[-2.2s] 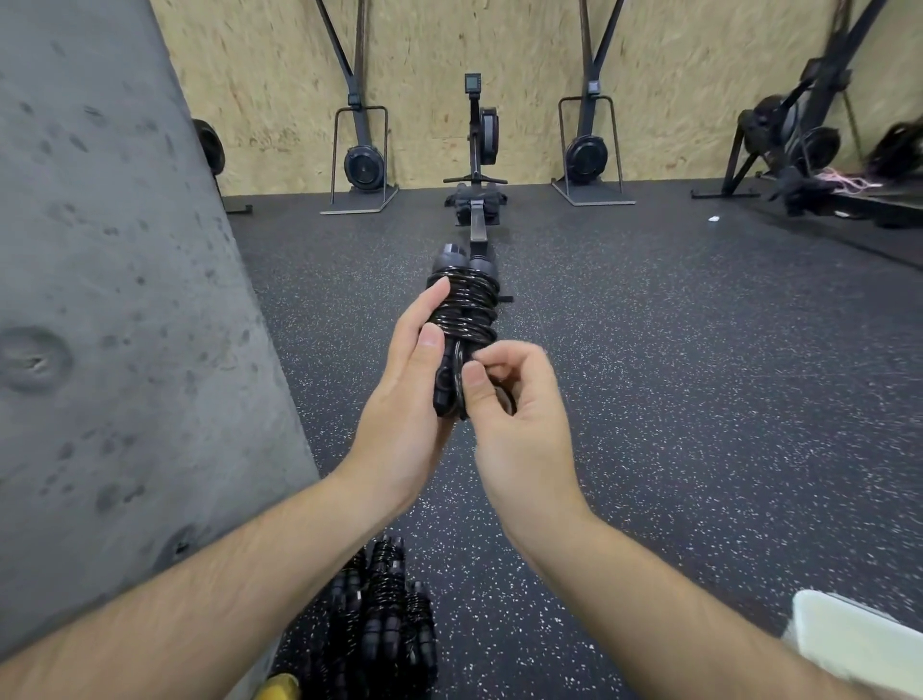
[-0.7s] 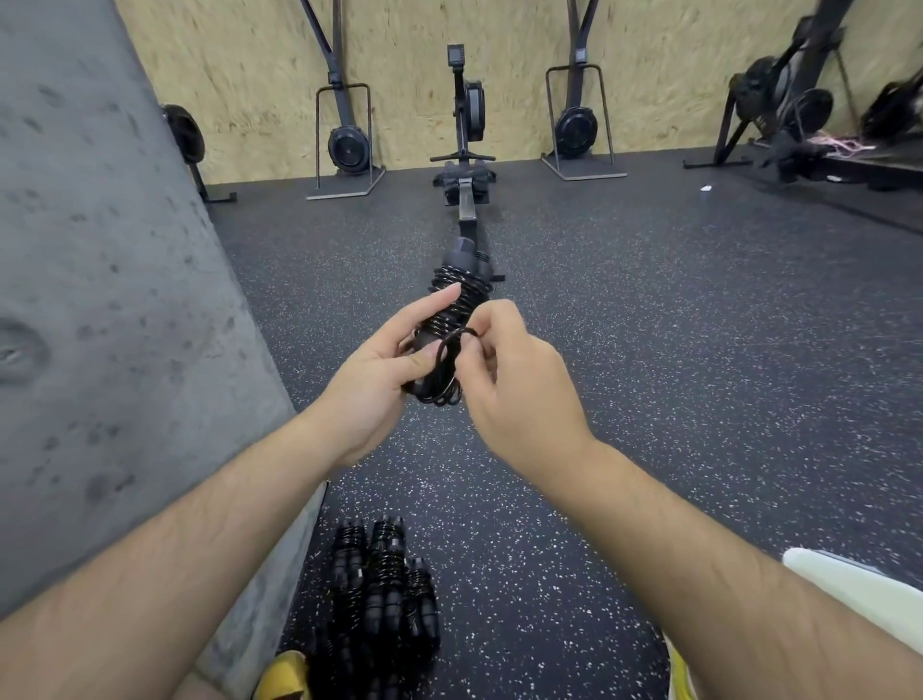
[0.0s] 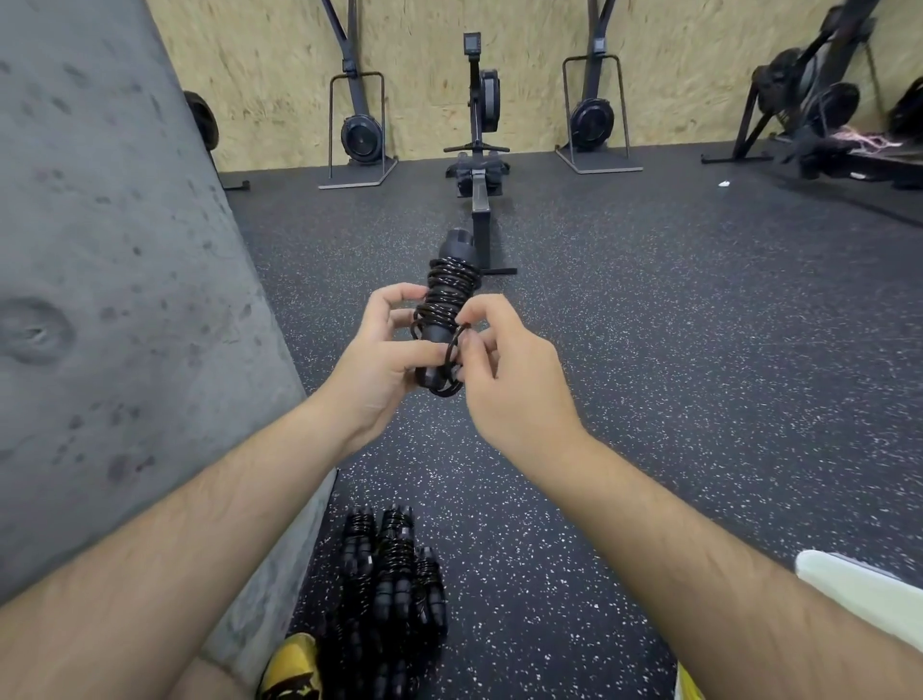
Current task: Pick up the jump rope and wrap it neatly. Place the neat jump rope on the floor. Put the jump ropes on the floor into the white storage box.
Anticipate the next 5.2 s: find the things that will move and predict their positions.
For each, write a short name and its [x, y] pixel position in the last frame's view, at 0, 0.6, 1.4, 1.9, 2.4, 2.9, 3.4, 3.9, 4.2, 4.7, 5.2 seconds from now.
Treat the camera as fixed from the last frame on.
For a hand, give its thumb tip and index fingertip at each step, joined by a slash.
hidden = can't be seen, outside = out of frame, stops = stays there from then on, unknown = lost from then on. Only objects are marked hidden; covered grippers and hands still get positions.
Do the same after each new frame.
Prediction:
white storage box: [868, 595] [868, 595] [868, 595] [868, 595] [868, 595] [868, 595] [868, 595] [868, 595] [824, 658] [854, 485] [594, 474]
black coiled jump rope: [447, 309] [445, 309] [383, 386] [425, 583] [437, 677] [455, 683] stops
left hand: [449, 360]/[431, 299] [473, 370]/[432, 289] [400, 429]/[382, 364] [416, 623]/[413, 563] outside/[430, 649] [486, 585]/[494, 601] [774, 532]/[761, 541] outside/[906, 673] [815, 688]/[812, 647] [807, 506]/[818, 469] [536, 509]/[541, 468]
right hand: [469, 332]/[459, 326] [495, 350]/[479, 330] [393, 411]/[388, 376] [429, 613]/[431, 584] outside/[445, 665] [497, 583]/[496, 588] [781, 535]/[774, 536] outside outside outside [674, 553]/[674, 511]

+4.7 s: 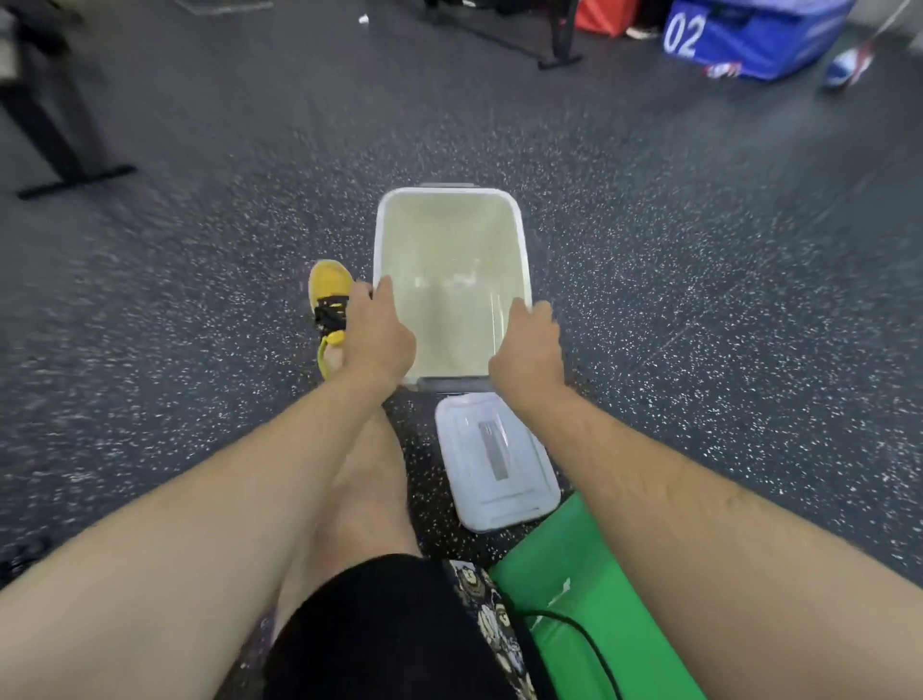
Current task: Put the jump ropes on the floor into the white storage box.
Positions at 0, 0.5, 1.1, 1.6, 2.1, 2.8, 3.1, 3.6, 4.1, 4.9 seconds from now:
white storage box: [453, 284] [203, 391] [242, 542] [247, 543] [247, 543] [247, 543] [247, 543] [247, 543] [273, 562] [240, 583]
black coiled jump rope: [120, 699] [120, 699] [120, 699] hidden hidden [140, 540] [211, 528] [257, 587] [263, 567] [230, 552]
left hand: [381, 324]/[386, 285] [102, 475]/[99, 420] [180, 620]/[169, 567] [125, 668]/[108, 650] [125, 692]/[102, 678] [152, 548]/[134, 534] [210, 533]/[198, 513] [251, 597]/[242, 576] [254, 575]/[242, 557] [226, 648]/[196, 645]
right hand: [515, 357]/[519, 312] [282, 429]/[276, 388] [308, 566]/[304, 511] [116, 653]/[106, 621] [104, 675]/[132, 627] [151, 503]/[189, 470] [244, 540]/[232, 491] [281, 609]/[278, 566] [286, 585]/[293, 539] [250, 562]/[252, 521]

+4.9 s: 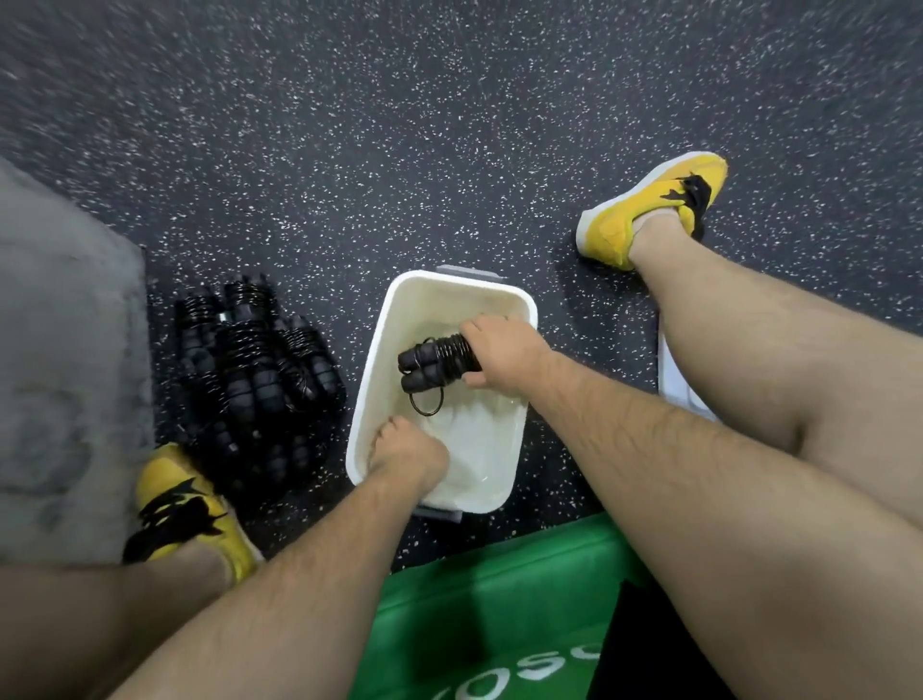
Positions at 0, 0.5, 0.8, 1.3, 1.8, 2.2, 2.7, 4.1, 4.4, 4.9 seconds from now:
white storage box: [444, 393] [419, 405] stops
black coiled jump rope: [444, 361] [404, 360] [404, 354] [409, 352] stops
black coiled jump rope: [249, 369] [249, 369] [249, 369] [249, 369] [254, 357] [264, 356] [366, 339] [398, 399] [403, 399] [411, 397]
black coiled jump rope: [208, 403] [208, 403] [208, 403] [208, 403] [208, 403] [208, 403] [208, 403] [208, 403] [223, 399] [247, 391]
left hand: [422, 444]/[391, 426] [411, 411]/[390, 395] [407, 396]/[388, 348] [394, 368]/[395, 352] [267, 384]/[209, 359] [282, 386]/[210, 350] [356, 381]/[328, 304] [356, 372]/[353, 345] [257, 392]/[189, 352] [263, 417]/[182, 369]
right hand: [461, 378]/[467, 338] [426, 366]/[435, 343] [435, 353]/[427, 332] [414, 335]/[412, 323] [270, 370]/[224, 328] [277, 374]/[230, 335] [370, 368]/[350, 303] [382, 369]/[373, 347] [263, 394]/[232, 344] [270, 384]/[219, 336]

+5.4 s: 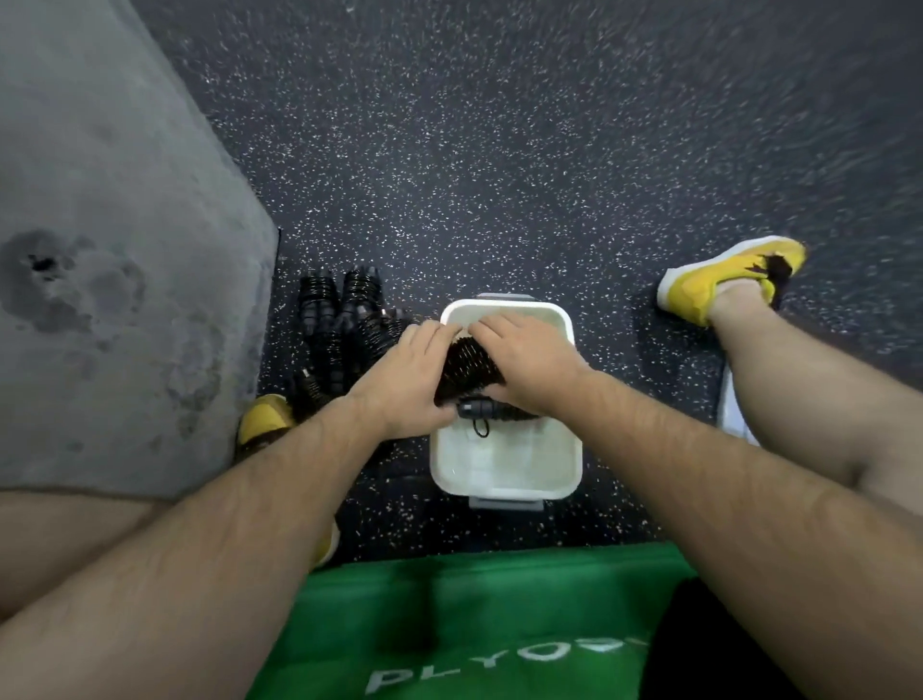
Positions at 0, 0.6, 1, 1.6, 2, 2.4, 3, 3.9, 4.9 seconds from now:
black coiled jump rope: [466, 367] [501, 436] [498, 451] stops
black coiled jump rope: [375, 336] [375, 336] [375, 336] [375, 336] [375, 336] [372, 336] [425, 295] [491, 352] [501, 349]
black coiled jump rope: [307, 390] [307, 390] [307, 390] [307, 390] [307, 390] [307, 390] [307, 390] [307, 390] [330, 388]
left hand: [465, 404]/[456, 328] [470, 454]/[490, 410] [473, 442]/[484, 413] [485, 420]/[492, 402] [402, 348]/[379, 336] [387, 365]/[352, 349] [427, 316]/[419, 272] [478, 375]/[478, 331] [333, 397]/[304, 355]
right hand: [483, 386]/[477, 338] [522, 440]/[518, 411] [518, 458]/[513, 420] [511, 413]/[504, 395] [413, 343]/[405, 320] [400, 367]/[392, 336] [453, 322]/[441, 274] [499, 372]/[495, 331] [346, 385]/[329, 340]

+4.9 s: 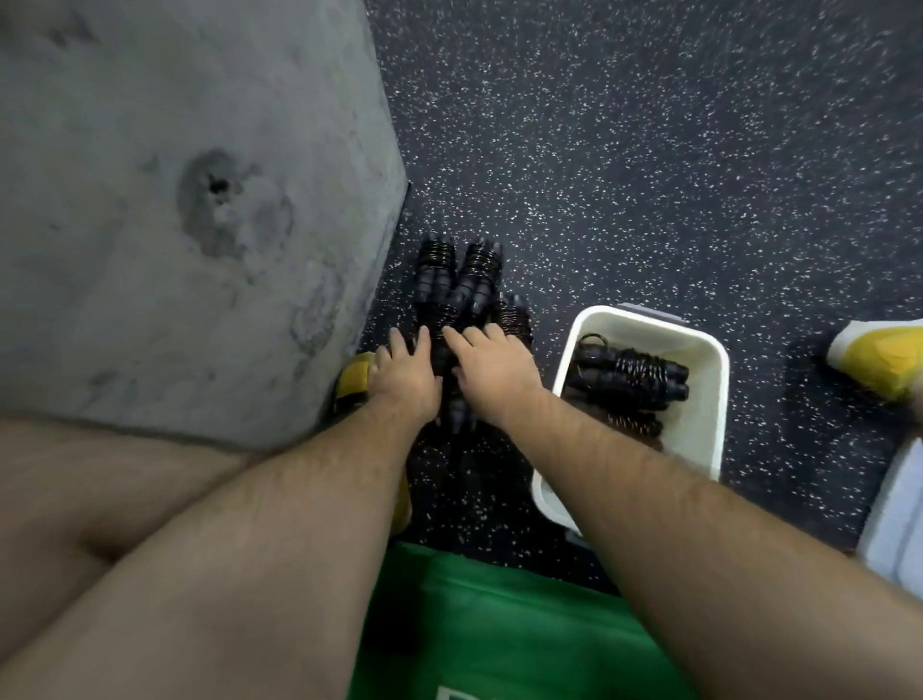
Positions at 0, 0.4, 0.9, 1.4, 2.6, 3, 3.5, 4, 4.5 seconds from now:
black coiled jump rope: [432, 369] [441, 366] [496, 358] [653, 371] [626, 411] [639, 424] stops
black coiled jump rope: [459, 408] [459, 408] [459, 408] [459, 408] [459, 408] [472, 401] [488, 392] [548, 363] [611, 465]
left hand: [437, 376]/[417, 325] [444, 378]/[417, 339] [495, 392]/[488, 335] [623, 402]/[637, 334] [618, 412]/[613, 391] [533, 380]/[521, 359] [503, 422]/[472, 364] [546, 407]/[554, 330] [600, 500]/[610, 454]
right hand: [457, 370]/[451, 317] [467, 384]/[458, 329] [484, 366]/[482, 333] [683, 359]/[680, 347] [630, 414]/[636, 397] [542, 382]/[545, 372] [510, 407]/[502, 372] [561, 397]/[561, 314] [625, 513]/[648, 457]

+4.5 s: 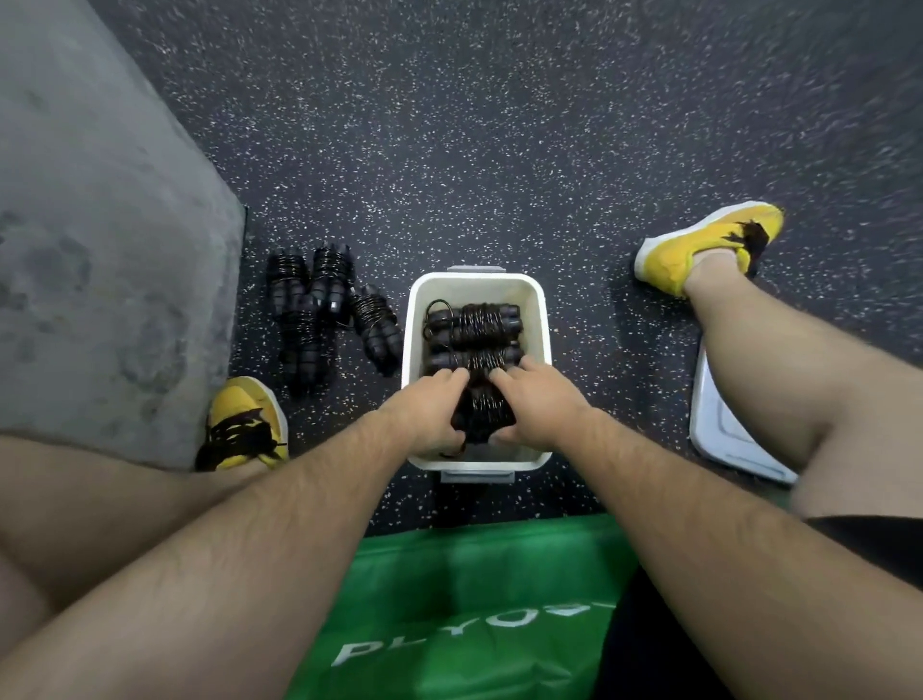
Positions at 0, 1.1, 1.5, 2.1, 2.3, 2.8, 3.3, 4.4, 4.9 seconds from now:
black coiled jump rope: [480, 408] [464, 422] [462, 423] [462, 423] [462, 423] [462, 423] hidden hidden hidden
black coiled jump rope: [304, 346] [304, 346] [306, 340] [308, 331] [333, 341] [434, 346] [492, 424] [470, 439] [468, 439]
left hand: [464, 437]/[464, 396] [451, 397]/[448, 373] [354, 361]/[351, 336] [314, 355]/[321, 324] [327, 361]/[329, 315] [407, 384]/[424, 348] [477, 453]/[484, 416] [479, 409]/[500, 397] [482, 407]/[511, 403]
right hand: [486, 441]/[496, 389] [463, 396]/[469, 372] [376, 358]/[369, 339] [345, 344]/[325, 315] [354, 332]/[329, 289] [437, 369]/[434, 330] [507, 448]/[502, 396] [490, 451]/[491, 417] [490, 446]/[491, 415]

